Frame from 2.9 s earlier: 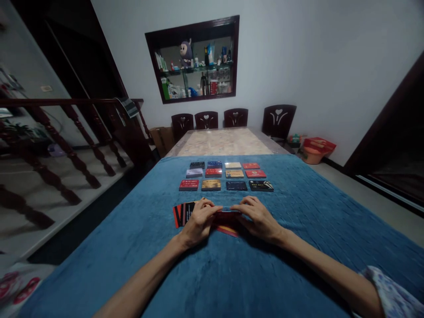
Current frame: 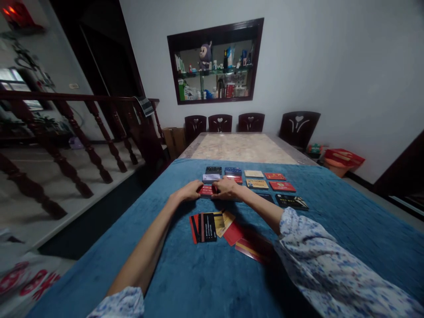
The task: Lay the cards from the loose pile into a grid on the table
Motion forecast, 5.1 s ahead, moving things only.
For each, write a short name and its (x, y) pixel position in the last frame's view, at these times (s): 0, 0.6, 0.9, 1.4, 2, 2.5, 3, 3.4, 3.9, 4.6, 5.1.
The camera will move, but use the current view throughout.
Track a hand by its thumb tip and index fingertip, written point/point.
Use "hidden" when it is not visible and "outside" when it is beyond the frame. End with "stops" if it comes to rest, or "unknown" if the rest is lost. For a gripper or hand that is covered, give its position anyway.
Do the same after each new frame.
black card with white text: (207, 227) (207, 227) (207, 227) (207, 227) (206, 231) (203, 231) (204, 232) (203, 228) (204, 222) (205, 216) (206, 212)
right hand: (212, 199)/(214, 192) (214, 202)/(214, 193) (214, 202)/(214, 192) (214, 197)/(211, 191) (218, 224)/(218, 221) (215, 233)/(217, 227) (210, 246)/(210, 225) (209, 244)/(208, 224) (211, 227)/(214, 228) (218, 217)/(208, 206) (216, 217)/(207, 201)

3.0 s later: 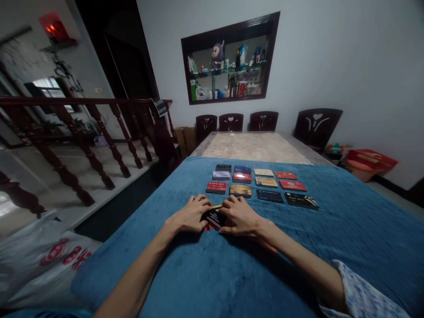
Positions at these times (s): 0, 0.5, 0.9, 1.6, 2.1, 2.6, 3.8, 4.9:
black card with white text: (214, 219) (214, 216) (215, 211) (215, 206) (216, 202) (218, 198) (223, 166) (224, 166)
left hand: (206, 222)/(215, 214) (208, 222)/(216, 215) (208, 217)/(213, 219) (203, 210)/(213, 202) (205, 208)/(213, 197) (207, 207)/(214, 191) (215, 173)/(220, 163) (218, 171)/(222, 166)
right hand: (219, 233)/(220, 216) (219, 231)/(218, 215) (220, 217)/(223, 219) (227, 209)/(218, 199) (226, 210)/(218, 194) (228, 204)/(223, 191) (231, 173)/(230, 165) (232, 169)/(230, 165)

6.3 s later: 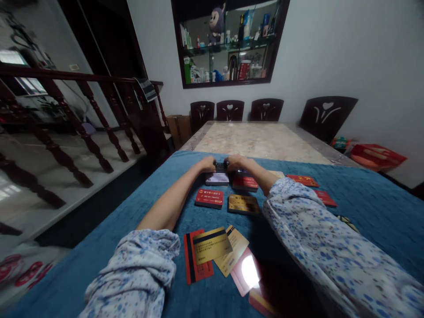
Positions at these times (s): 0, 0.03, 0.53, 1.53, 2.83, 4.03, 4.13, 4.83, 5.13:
gold card with black stripe: (212, 245) (212, 245) (212, 245) (212, 245) (211, 246) (214, 227) (214, 226) (212, 220) (212, 221)
right hand: (227, 174)/(225, 166) (227, 174)/(225, 166) (232, 171)/(224, 160) (231, 194)/(229, 197) (221, 259)/(221, 248) (227, 229)/(225, 233) (228, 228)/(226, 233) (232, 226)/(226, 231) (231, 228)/(225, 231)

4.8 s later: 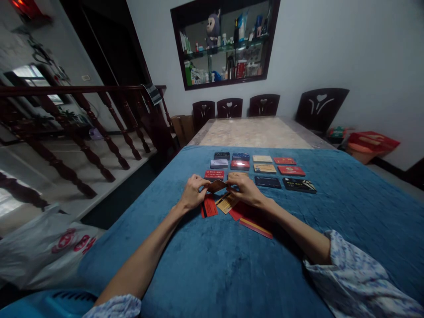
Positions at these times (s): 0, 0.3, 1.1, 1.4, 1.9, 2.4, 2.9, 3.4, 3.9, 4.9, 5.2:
gold card with black stripe: (217, 185) (217, 186) (219, 185) (219, 187) (219, 189) (220, 187) (223, 181) (235, 169) (239, 172) stops
left hand: (206, 187)/(212, 186) (207, 187)/(212, 186) (210, 188)/(212, 182) (208, 188)/(213, 181) (209, 195)/(216, 185) (210, 194)/(215, 183) (214, 191)/(218, 175) (224, 176)/(229, 164) (229, 178)/(233, 172) stops
right hand: (230, 187)/(226, 190) (229, 188)/(226, 190) (229, 185)/(224, 183) (228, 186)/(223, 182) (227, 192)/(222, 183) (230, 196)/(222, 180) (232, 188)/(227, 175) (241, 176)/(239, 164) (247, 179)/(247, 173) (245, 182)/(245, 177) (245, 183)/(245, 177)

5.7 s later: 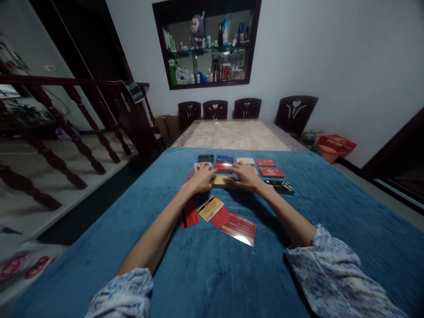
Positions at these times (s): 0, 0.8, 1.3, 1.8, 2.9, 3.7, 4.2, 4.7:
pale gold card with black stripe: (210, 208) (210, 208) (211, 210) (212, 208) (211, 197) stops
left hand: (209, 183)/(218, 174) (207, 198)/(210, 195) (214, 217)/(207, 214) (208, 219)/(205, 219) (199, 200)/(203, 205) (205, 198)/(209, 195) (198, 198)/(201, 197) (199, 201)/(207, 193)
right hand: (227, 179)/(225, 173) (220, 195)/(212, 193) (223, 209)/(211, 204) (222, 209)/(217, 209) (221, 198)/(219, 200) (214, 194)/(210, 193) (221, 196)/(216, 195) (221, 196)/(214, 192)

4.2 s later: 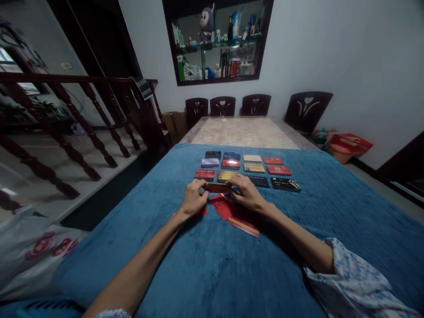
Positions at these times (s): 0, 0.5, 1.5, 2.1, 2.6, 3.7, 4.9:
pale gold card with black stripe: (217, 188) (219, 191) (220, 189) (223, 185) (241, 177) (254, 164) (253, 165)
left hand: (206, 191)/(209, 190) (206, 194)/(214, 187) (206, 192)/(214, 183) (210, 193)/(216, 177) (230, 183)/(236, 172) (246, 168)/(247, 164) (244, 168)/(248, 163)
right hand: (228, 189)/(223, 189) (228, 190)/(221, 185) (228, 193)/(221, 180) (230, 189)/(225, 176) (249, 180)/(246, 170) (263, 168)/(260, 166) (264, 171)/(258, 168)

